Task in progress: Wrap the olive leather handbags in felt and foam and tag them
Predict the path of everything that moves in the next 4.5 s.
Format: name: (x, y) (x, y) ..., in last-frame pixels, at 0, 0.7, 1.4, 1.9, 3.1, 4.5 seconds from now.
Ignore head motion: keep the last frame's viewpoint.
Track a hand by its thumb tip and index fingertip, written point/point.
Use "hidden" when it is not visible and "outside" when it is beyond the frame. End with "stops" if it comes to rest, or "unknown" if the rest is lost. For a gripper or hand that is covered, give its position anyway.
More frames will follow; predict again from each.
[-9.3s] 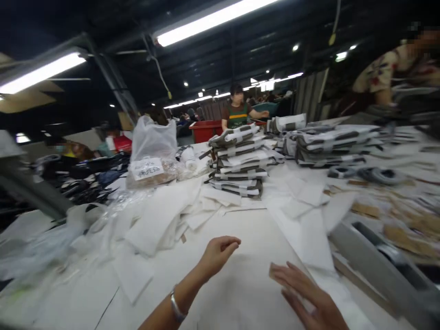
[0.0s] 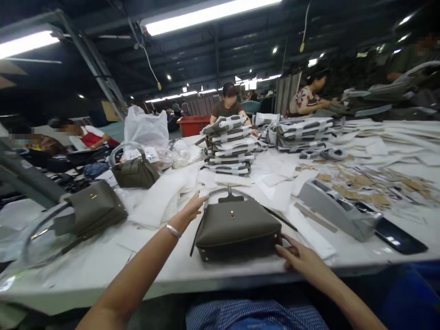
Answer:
olive leather handbag: (237, 227) (233, 225) (233, 235) (231, 231) (238, 227) (233, 231)
thin white felt sheet: hidden hidden hidden hidden (156, 190) (232, 228)
left hand: (208, 189)/(208, 188) (230, 254)/(230, 224) (225, 254)/(237, 242) (244, 272)/(243, 241) (247, 261)/(246, 239) (239, 266)/(238, 246)
right hand: (278, 243)/(275, 234) (259, 242)/(244, 219) (262, 246)/(242, 238) (235, 230)/(231, 230) (176, 178)/(176, 178) (237, 251)/(224, 233)

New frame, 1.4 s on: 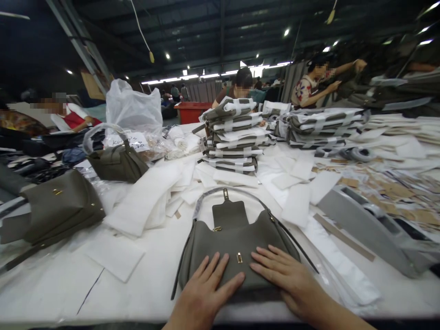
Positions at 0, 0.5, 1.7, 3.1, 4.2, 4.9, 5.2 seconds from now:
olive leather handbag: (237, 255) (236, 250) (242, 240) (238, 247) (240, 246) (238, 245) (238, 242)
thin white felt sheet: hidden hidden (137, 188) (237, 246) (242, 249) (240, 246) (240, 244)
left hand: (227, 282)/(244, 268) (251, 308)/(252, 267) (252, 285)/(253, 259) (245, 299)/(244, 269) (235, 263)/(236, 237) (234, 264)/(238, 245) (236, 266)/(238, 247)
right hand: (276, 273)/(251, 260) (243, 254)/(236, 250) (165, 174)/(165, 173) (243, 281)/(227, 252) (251, 259)/(239, 253) (255, 261)/(240, 256) (255, 257)/(240, 252)

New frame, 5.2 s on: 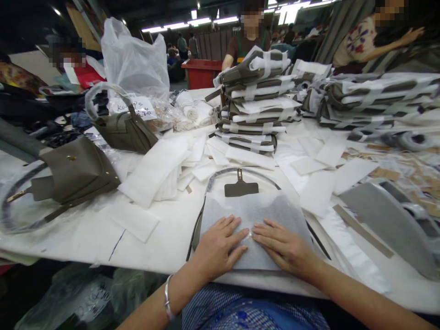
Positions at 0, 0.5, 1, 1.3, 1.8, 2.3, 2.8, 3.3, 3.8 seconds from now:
olive leather handbag: (249, 227) (249, 225) (247, 211) (247, 212) (247, 214) (249, 225) (253, 231) (252, 229) (250, 233)
thin white felt sheet: (251, 229) (250, 229) (247, 212) (247, 215) (248, 218) (250, 229) (258, 236) (261, 234) (261, 242)
left hand: (246, 249)/(249, 231) (241, 251)/(247, 224) (235, 209)/(234, 200) (237, 210)/(231, 203) (234, 208)/(230, 204) (235, 214)/(230, 206) (251, 255)/(253, 219) (251, 256)/(254, 223) (254, 258)/(250, 229)
right hand: (266, 244)/(252, 238) (261, 242)/(244, 223) (260, 207)/(254, 199) (257, 204)/(258, 206) (259, 206)/(263, 210) (255, 210)/(263, 213) (253, 207)/(263, 212) (242, 178)/(238, 168) (260, 235)/(246, 234)

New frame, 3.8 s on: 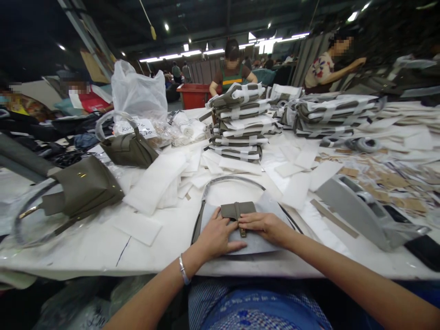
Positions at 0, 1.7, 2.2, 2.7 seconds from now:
thin white felt sheet: (251, 234) hidden hidden (239, 231)
small white foam pad: (297, 190) (303, 169) (338, 175) (245, 206)
right hand: (250, 228)/(238, 229) (270, 184)/(281, 167) (301, 197)/(307, 175) (277, 216)/(252, 199)

